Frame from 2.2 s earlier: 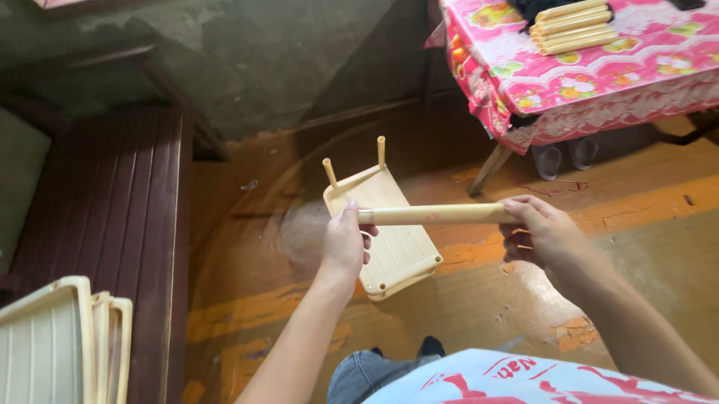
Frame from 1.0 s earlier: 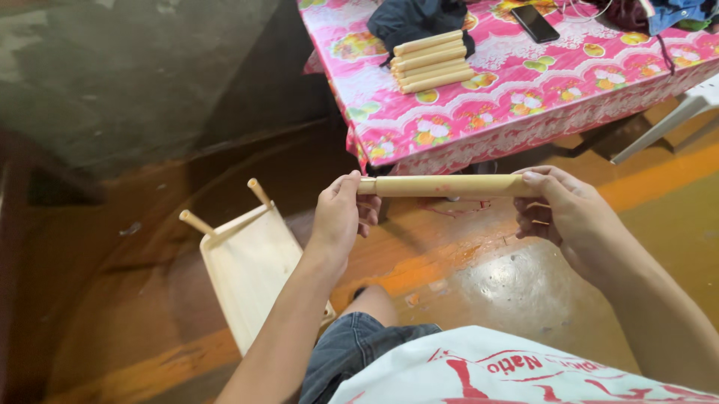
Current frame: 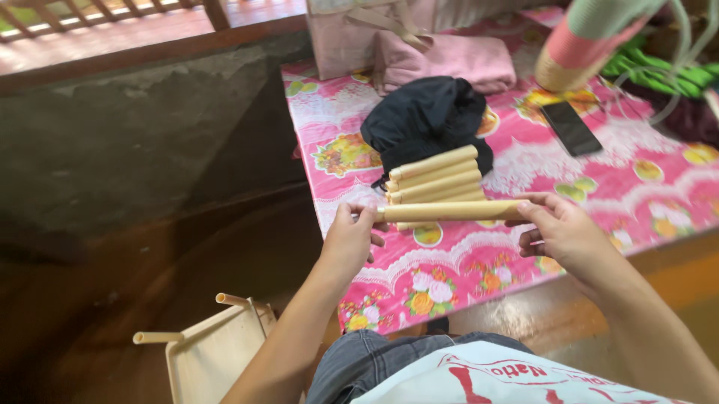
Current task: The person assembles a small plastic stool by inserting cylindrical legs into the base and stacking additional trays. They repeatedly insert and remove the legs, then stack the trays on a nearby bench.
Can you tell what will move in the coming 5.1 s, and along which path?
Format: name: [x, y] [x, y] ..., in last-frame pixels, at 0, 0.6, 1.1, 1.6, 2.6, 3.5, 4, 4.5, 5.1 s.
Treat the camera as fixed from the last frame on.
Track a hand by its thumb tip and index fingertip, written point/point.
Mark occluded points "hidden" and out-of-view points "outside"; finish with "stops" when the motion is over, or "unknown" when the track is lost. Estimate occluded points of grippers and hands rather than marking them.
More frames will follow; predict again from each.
cream plastic tube leg: [452, 211] [456, 174] [438, 159] [438, 164] [452, 171] [452, 171] [452, 171] hidden hidden
left hand: [371, 207]/[370, 214] [403, 186]/[402, 194] [394, 176]/[386, 175] [398, 182]/[386, 182] [422, 179]/[432, 174] outside outside outside outside
right hand: [525, 204]/[514, 202] [510, 171]/[507, 167] [479, 153]/[472, 153] [478, 154]/[475, 155] [521, 148]/[492, 148] [529, 386]/[478, 362] outside outside outside

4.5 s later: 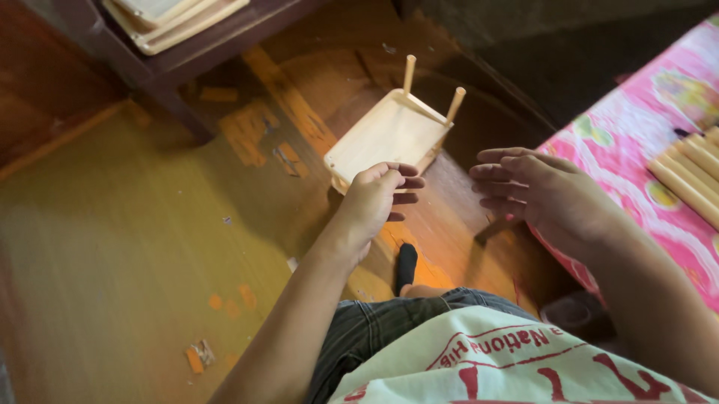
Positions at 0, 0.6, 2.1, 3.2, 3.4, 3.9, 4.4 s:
left hand: [395, 178]/[415, 176] [376, 81]/[394, 85] outside/[349, 9] outside/[354, 5] outside/[361, 6] outside/[372, 1] outside
right hand: [517, 157]/[486, 158] [471, 59]/[451, 67] [407, 0]/[394, 11] outside/[395, 10] [413, 9]/[399, 17] [430, 24]/[420, 32] [435, 15]/[424, 25]

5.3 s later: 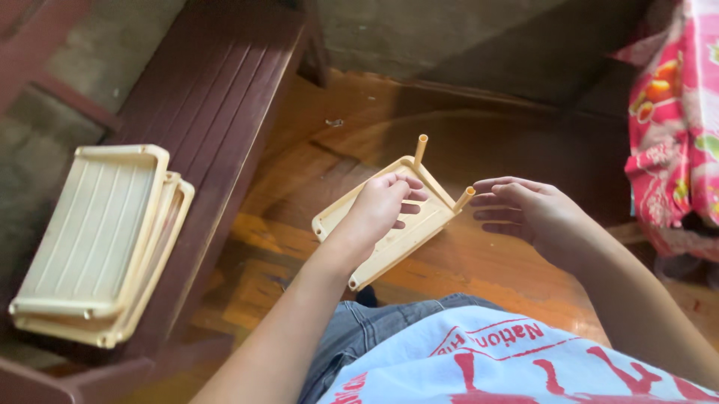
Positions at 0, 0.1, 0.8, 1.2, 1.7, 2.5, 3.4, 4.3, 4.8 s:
cream plastic tube leg: [463, 200] [463, 200] [463, 200] [463, 200] [463, 200] [436, 232] [417, 250] [414, 253] [414, 245]
cream plastic tiered tray rack: [384, 222] [384, 222] [384, 222] [384, 222] [384, 222] [407, 239] [399, 222] [397, 198] [402, 187]
left hand: [404, 184]/[419, 190] [404, 180]/[418, 186] [445, 193]/[460, 196] [429, 206]/[438, 209] [423, 213]/[426, 216] [408, 224]/[406, 231] [407, 225]/[405, 226] [419, 237]/[419, 245] [402, 226]/[399, 234]
right hand: [499, 190]/[477, 192] [495, 194]/[473, 196] [537, 205]/[516, 207] [485, 202]/[474, 202] [445, 201]/[443, 199] [438, 205]/[439, 201] [429, 232]/[435, 229] [434, 231]/[434, 233] [459, 223]/[457, 228]

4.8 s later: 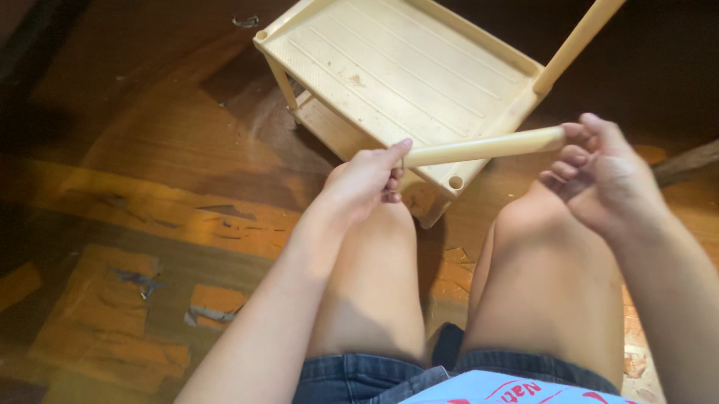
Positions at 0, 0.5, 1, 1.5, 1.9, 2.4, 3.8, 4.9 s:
cream plastic tube leg: [481, 149] [492, 117] outside hidden hidden hidden hidden hidden
left hand: [407, 144]/[401, 168] [422, 87]/[406, 118] outside/[490, 7] unknown
right hand: [573, 114]/[565, 129] [569, 101]/[556, 127] outside unknown

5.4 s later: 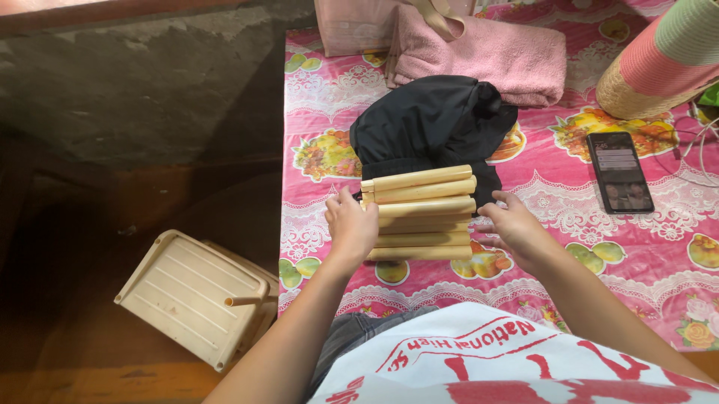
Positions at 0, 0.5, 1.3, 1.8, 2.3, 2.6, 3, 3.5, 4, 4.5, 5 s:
left hand: [371, 204]/[345, 190] [376, 199]/[382, 192] [347, 272]/[363, 261] outside/[290, 397] outside outside outside outside outside outside [59, 398]/[82, 389]
right hand: [482, 209]/[492, 194] [480, 213]/[465, 203] [465, 295]/[441, 283] outside outside outside outside outside outside outside [105, 402]/[112, 391]

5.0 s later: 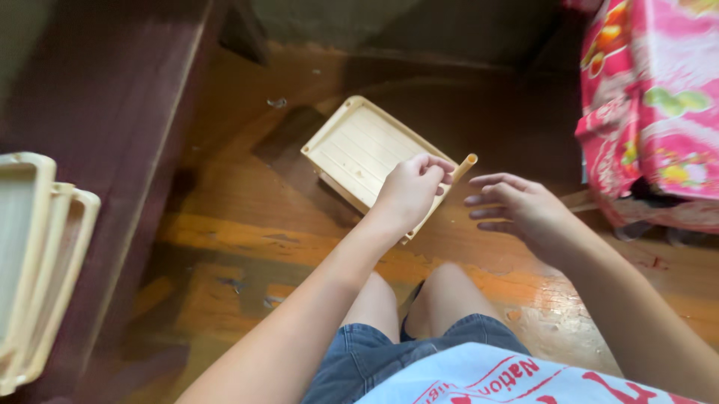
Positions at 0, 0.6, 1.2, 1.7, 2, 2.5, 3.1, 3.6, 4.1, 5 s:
cream plastic tiered tray rack: [376, 157] [376, 157] [368, 179] [366, 172] [368, 160] [369, 155] [368, 159] [368, 163] [385, 169] [383, 176]
cream plastic tube leg: [462, 171] [462, 171] [462, 171] [437, 173] [426, 178] [415, 180] [409, 183] [399, 197] [382, 216] [379, 219]
left hand: [439, 167]/[450, 170] [398, 201]/[403, 203] [382, 225]/[381, 230] [380, 221]/[381, 222] [351, 199]/[354, 198] [330, 180]/[334, 179] [365, 199]/[361, 200] [358, 199]/[354, 203] [348, 199]/[338, 199] [384, 217]/[381, 211]
right hand: [490, 191]/[473, 188] [425, 202]/[419, 201] [432, 203]/[431, 203] [436, 174]/[435, 168] [424, 178]/[424, 175] [411, 180]/[415, 175] [404, 181]/[409, 177] [393, 195]/[400, 189] [377, 217]/[382, 212] [387, 218]/[384, 203]

